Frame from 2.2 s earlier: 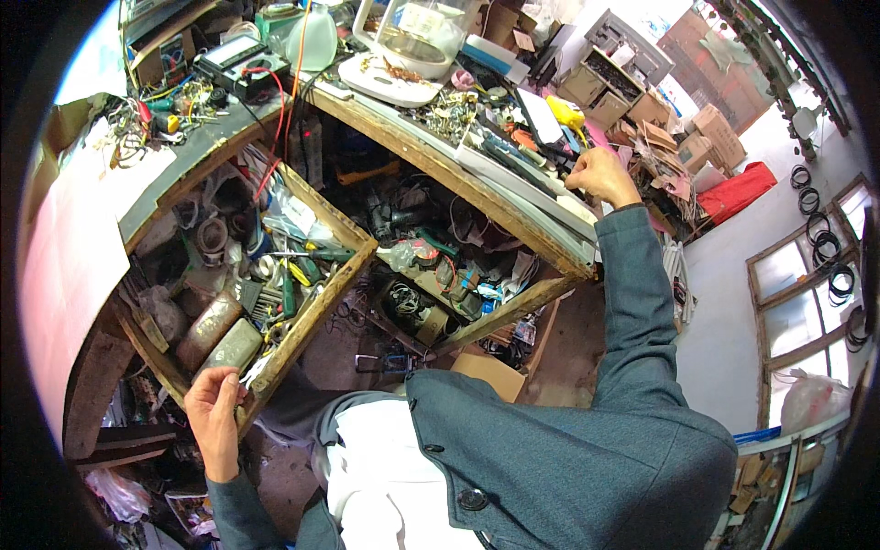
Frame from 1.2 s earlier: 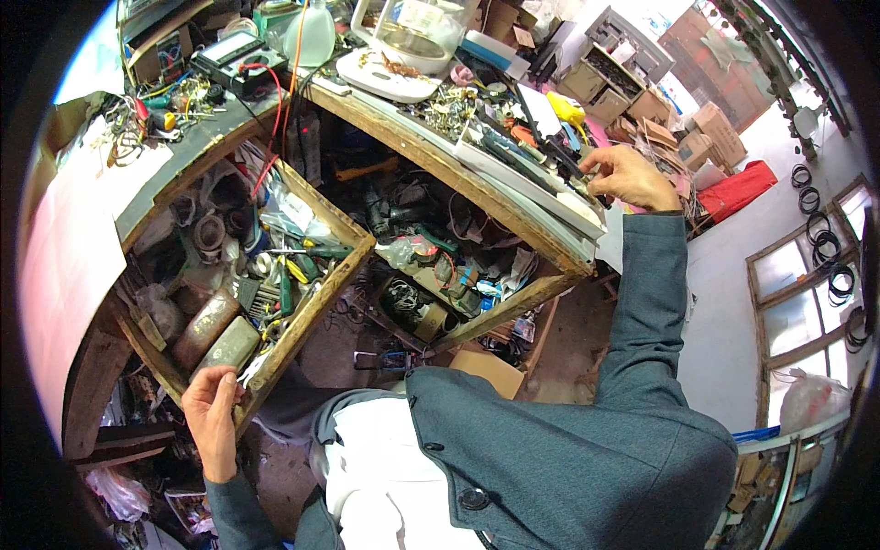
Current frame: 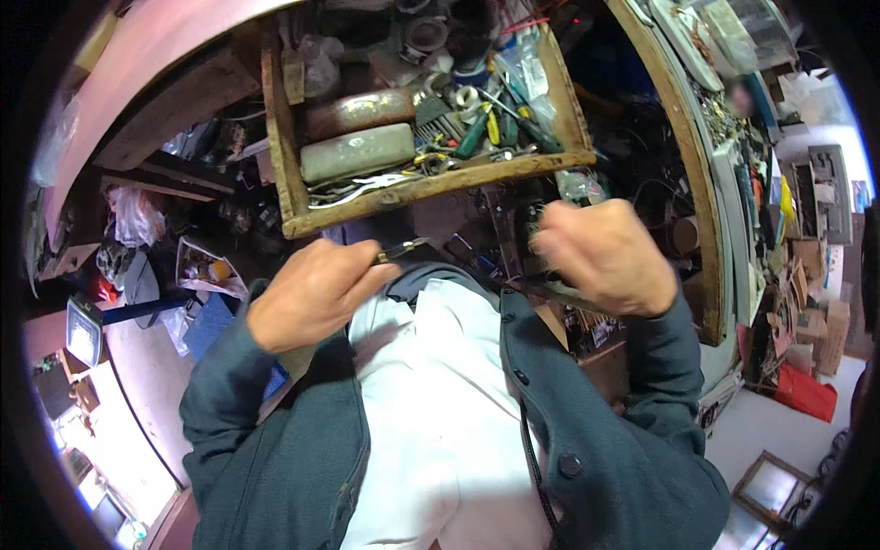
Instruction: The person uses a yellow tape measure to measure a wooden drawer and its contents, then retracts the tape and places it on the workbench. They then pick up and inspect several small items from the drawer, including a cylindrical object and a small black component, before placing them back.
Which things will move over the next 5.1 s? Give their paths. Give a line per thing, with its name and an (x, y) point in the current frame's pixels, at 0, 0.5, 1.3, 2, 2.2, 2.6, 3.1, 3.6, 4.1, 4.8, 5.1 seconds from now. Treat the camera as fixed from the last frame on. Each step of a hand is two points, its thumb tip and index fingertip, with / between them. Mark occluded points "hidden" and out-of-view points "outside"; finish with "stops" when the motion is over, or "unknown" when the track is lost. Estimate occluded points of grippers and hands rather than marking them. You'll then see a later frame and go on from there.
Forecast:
black fountain pen: (382, 256) (389, 241) (427, 214) (399, 227) (397, 228) (402, 237) (411, 243) (409, 246) (384, 249) (736, 191) (736, 197)
black and gold pen cap: (538, 239) (486, 209) (469, 202) (454, 195) (464, 195) (470, 211) (449, 231) (450, 230) hidden hidden hidden
left hand: (412, 291)/(384, 289) (412, 254)/(405, 269) (416, 232)/(434, 233) (404, 244)/(404, 222) (401, 242)/(398, 218) (410, 250)/(411, 227) (422, 256)/(419, 228) (425, 255)/(407, 231) (418, 255)/(406, 232) (358, 192)/(337, 193) (357, 193)/(332, 195)
right hand: (524, 247)/(552, 249) (457, 229)/(457, 204) (433, 212)/(423, 195) (458, 196)/(452, 187) (472, 190)/(468, 184) (461, 211)/(459, 206) (441, 232)/(439, 222) (439, 232)/(442, 225) (435, 249)/(432, 233) (754, 227)/(762, 224) (758, 239)/(761, 233)

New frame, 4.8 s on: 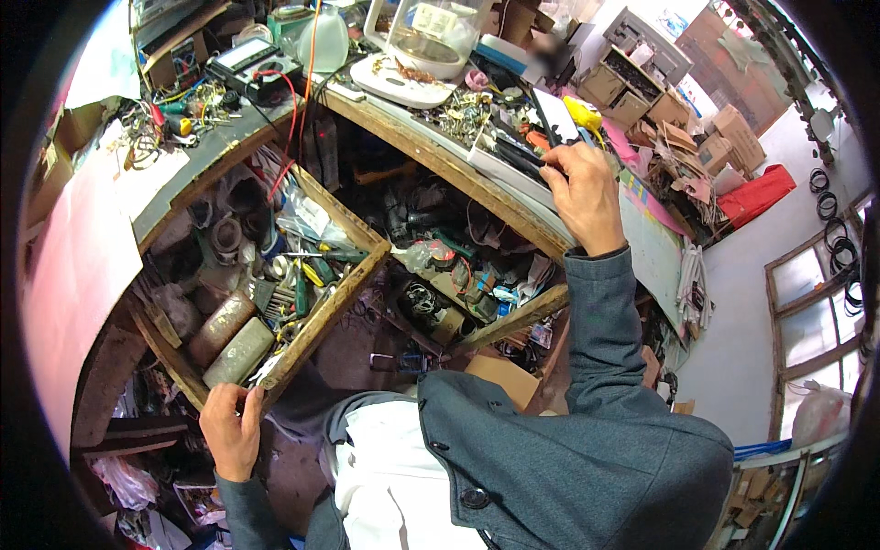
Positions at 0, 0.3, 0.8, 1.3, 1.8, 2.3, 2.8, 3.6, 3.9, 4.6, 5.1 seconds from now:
black fountain pen: (520, 154) (527, 157) (526, 161) (526, 161) (526, 161) (526, 161) (526, 161) (526, 161) (526, 161) (526, 161) (533, 170)
right hand: (547, 171)/(552, 161) (561, 174)/(562, 166) (623, 182)/(627, 176) (605, 196)/(601, 188) (596, 196)/(589, 188) (595, 195)/(589, 188) (593, 194)/(595, 189) (609, 172)/(609, 166) (610, 170)/(607, 162) (578, 188)/(575, 178) (562, 199)/(567, 192)

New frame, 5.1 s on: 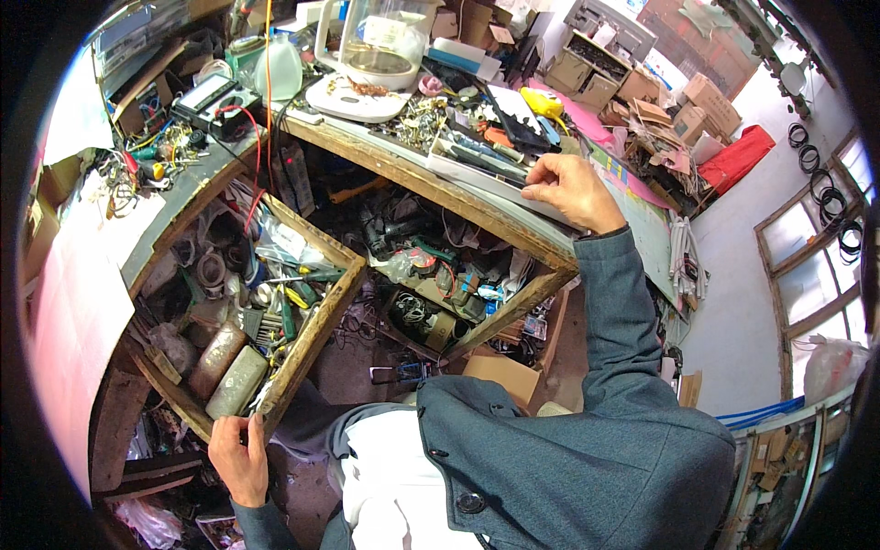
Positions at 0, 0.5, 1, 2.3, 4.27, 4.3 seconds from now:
black fountain pen: (498, 166) (536, 154) (529, 171) (506, 166) stops
right hand: (529, 191)/(534, 183) (572, 168)/(573, 163) (568, 181)/(570, 174) (492, 132)/(497, 130) (533, 200)/(538, 194) (534, 200)/(539, 194)

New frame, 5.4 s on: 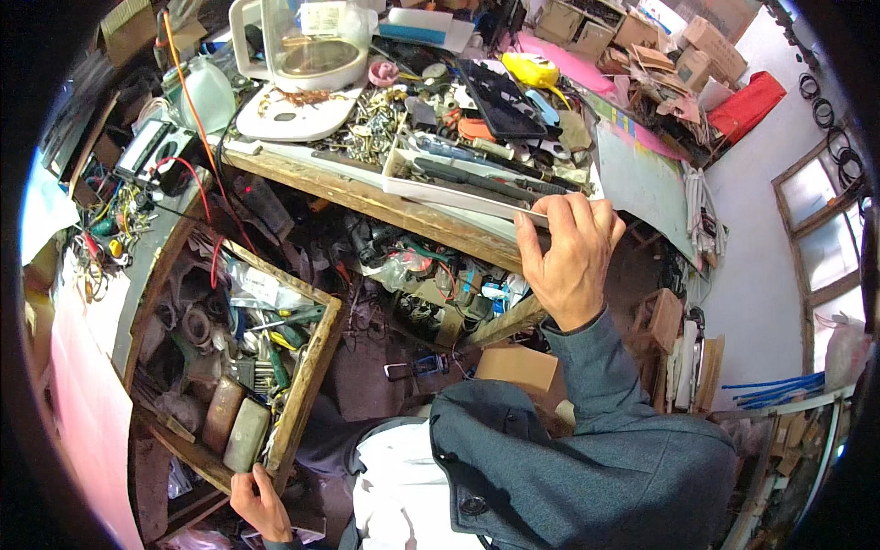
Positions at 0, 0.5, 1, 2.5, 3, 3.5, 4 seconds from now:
small white plastic piece: hidden hidden hidden (566, 202) (586, 176) (373, 290) (264, 330)
left hand: (252, 466)/(256, 486) (247, 467)/(252, 490) (248, 468)/(254, 490) (254, 465)/(260, 481) (256, 466)/(261, 482) (259, 464)/(262, 480) (263, 456)/(265, 466)
right hand: (526, 220)/(543, 215) (526, 224)/(543, 216) (528, 227)/(526, 202) (585, 208)/(580, 195) (603, 176)/(598, 167) (395, 291)/(393, 274) (284, 318)/(282, 309)

